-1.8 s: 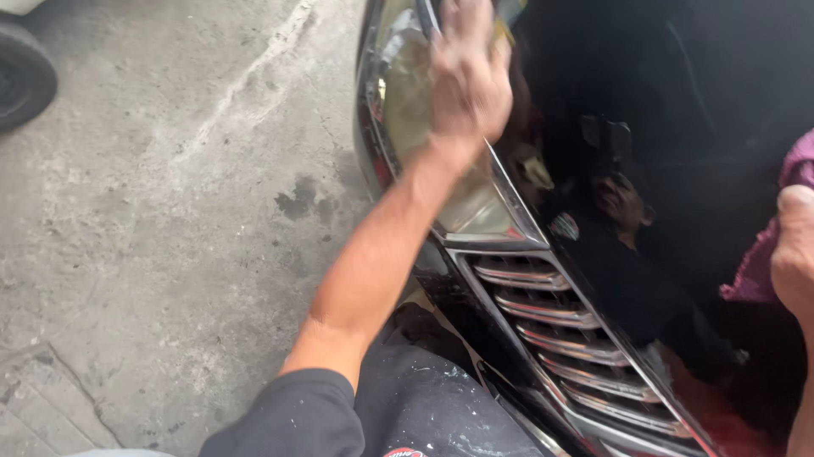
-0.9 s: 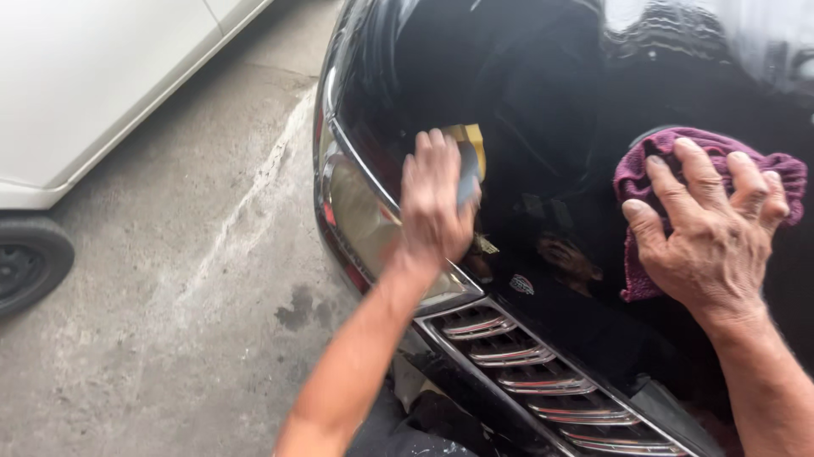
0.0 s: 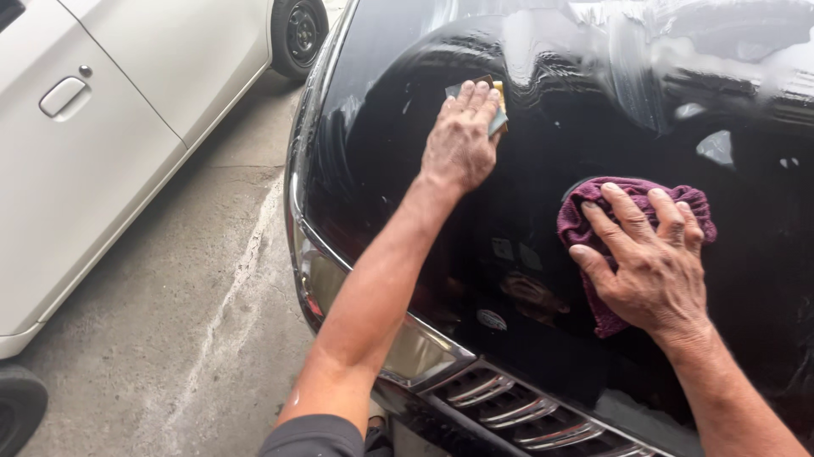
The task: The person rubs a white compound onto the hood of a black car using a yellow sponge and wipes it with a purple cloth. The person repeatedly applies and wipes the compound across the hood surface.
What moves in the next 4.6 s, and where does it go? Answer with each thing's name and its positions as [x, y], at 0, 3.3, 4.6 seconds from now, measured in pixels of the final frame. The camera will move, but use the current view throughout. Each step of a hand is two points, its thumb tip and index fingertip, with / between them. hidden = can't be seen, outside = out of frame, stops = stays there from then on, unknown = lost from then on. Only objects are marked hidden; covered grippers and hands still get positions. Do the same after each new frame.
yellow sponge pad with grey sanding sheet: [481, 109] [358, 227] [370, 228]
purple cloth: [623, 239] [650, 243] [642, 243]
left hand: [498, 137]/[495, 97] [350, 244]/[353, 205] [373, 228]/[377, 205]
right hand: [576, 253]/[591, 208] [628, 252]/[647, 227] [599, 246]/[631, 215]

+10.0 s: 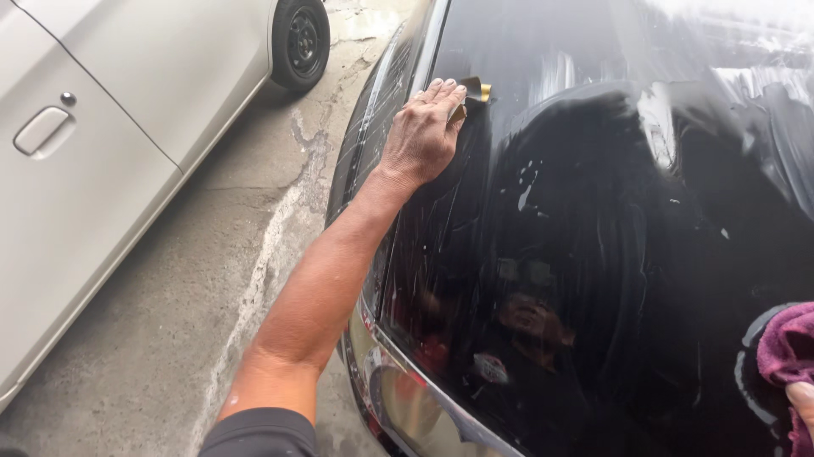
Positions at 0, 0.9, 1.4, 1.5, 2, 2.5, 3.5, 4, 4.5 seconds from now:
yellow sponge pad with grey sanding sheet: [460, 98] [463, 110] [464, 185] [456, 245] [335, 365] [328, 350] [558, 321] [525, 374] [464, 331]
purple cloth: hidden hidden [813, 350] [783, 300] [574, 145] [478, 338] outside hidden hidden
left hand: [470, 90]/[469, 68] [465, 105]/[464, 87] [459, 207]/[457, 164] [452, 266]/[452, 222] [337, 370]/[347, 335] [331, 359]/[343, 312] [550, 352]/[543, 306] [540, 404]/[512, 358] [499, 364]/[449, 332]

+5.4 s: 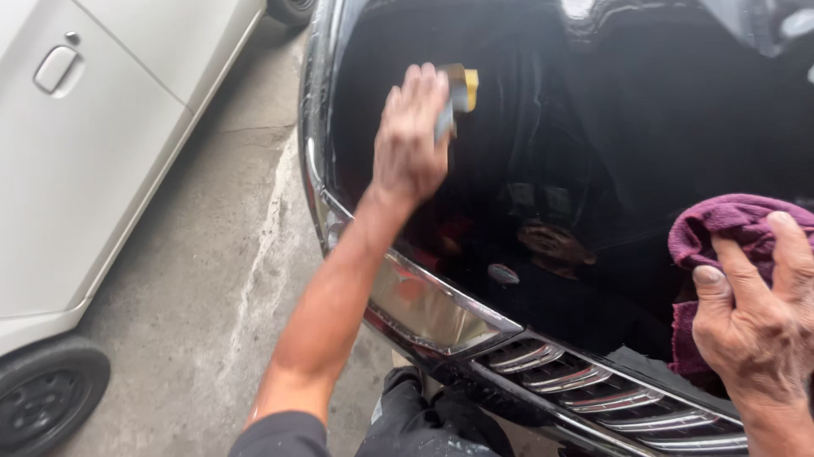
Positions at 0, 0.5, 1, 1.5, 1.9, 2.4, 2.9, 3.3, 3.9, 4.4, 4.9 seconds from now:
yellow sponge pad with grey sanding sheet: [449, 99] [457, 147] [465, 187] [440, 239] [434, 86] [424, 26] [434, 178] [375, 158] [364, 174] [401, 230] [422, 234]
purple cloth: [735, 267] [721, 265] [719, 265] [717, 265] [711, 263] [720, 264] [631, 101] [599, 69] [599, 244] outside [699, 288]
left hand: [442, 132]/[436, 86] [446, 169]/[445, 126] [450, 196]/[458, 155] [430, 231]/[429, 190] [431, 117]/[419, 73] [425, 55]/[413, 13] [426, 195]/[422, 150] [367, 181]/[376, 148] [352, 185]/[375, 171] [392, 228]/[407, 211] [409, 237]/[428, 212]
right hand: [703, 269]/[721, 247] [696, 275]/[713, 254] [687, 275]/[706, 252] [688, 277]/[707, 253] [686, 266]/[708, 244] [677, 272]/[718, 243] [578, 113]/[614, 71] [552, 87]/[577, 39] [548, 276]/[572, 243] outside [636, 315]/[679, 279]

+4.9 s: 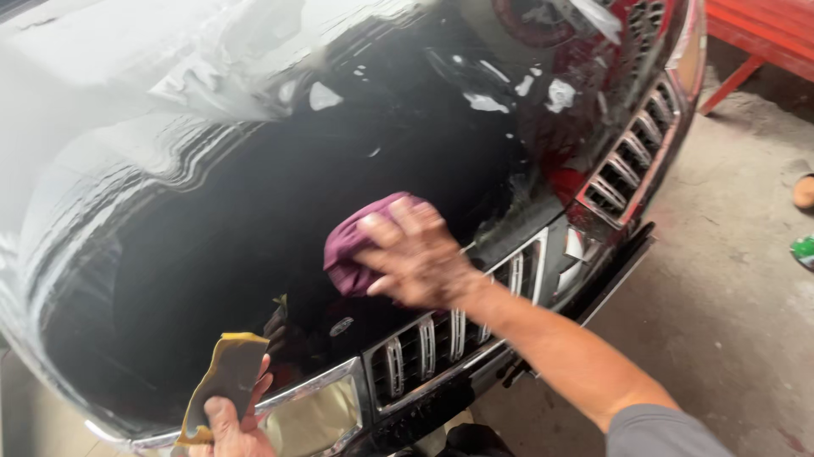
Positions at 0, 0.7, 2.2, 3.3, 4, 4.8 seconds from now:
yellow sponge pad with grey sanding sheet: [226, 383] [198, 430] [198, 453] [198, 346] [162, 322] [82, 192]
purple cloth: [373, 241] [376, 191] [254, 205] stops
left hand: [209, 400]/[221, 364] [183, 448]/[212, 414] [179, 445]/[169, 423] [38, 250]/[33, 227] [37, 252]/[50, 229] [37, 256]/[48, 234]
right hand: [370, 284]/[361, 247] [344, 228]/[353, 183] outside/[169, 437] [197, 375]/[188, 327] [166, 349]/[149, 297] [85, 223]/[81, 182]

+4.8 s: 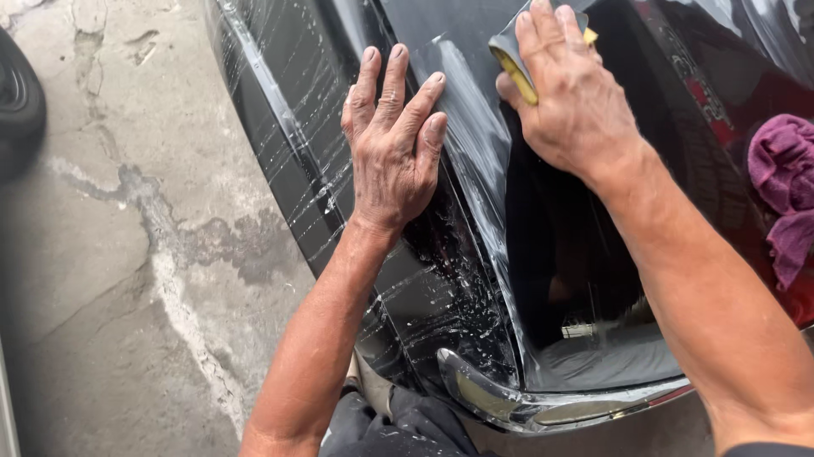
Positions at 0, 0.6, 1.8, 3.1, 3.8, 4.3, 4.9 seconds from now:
yellow sponge pad with grey sanding sheet: [537, 48] [556, 155] [534, 140] [561, 102] [524, 40] [559, 79] [514, 32]
right hand: [505, 92]/[530, 29] [523, 179]/[537, 113] [511, 180]/[503, 122] [522, 120]/[541, 57] [495, 86]/[513, 24] [523, 103]/[539, 41] [494, 86]/[513, 26]

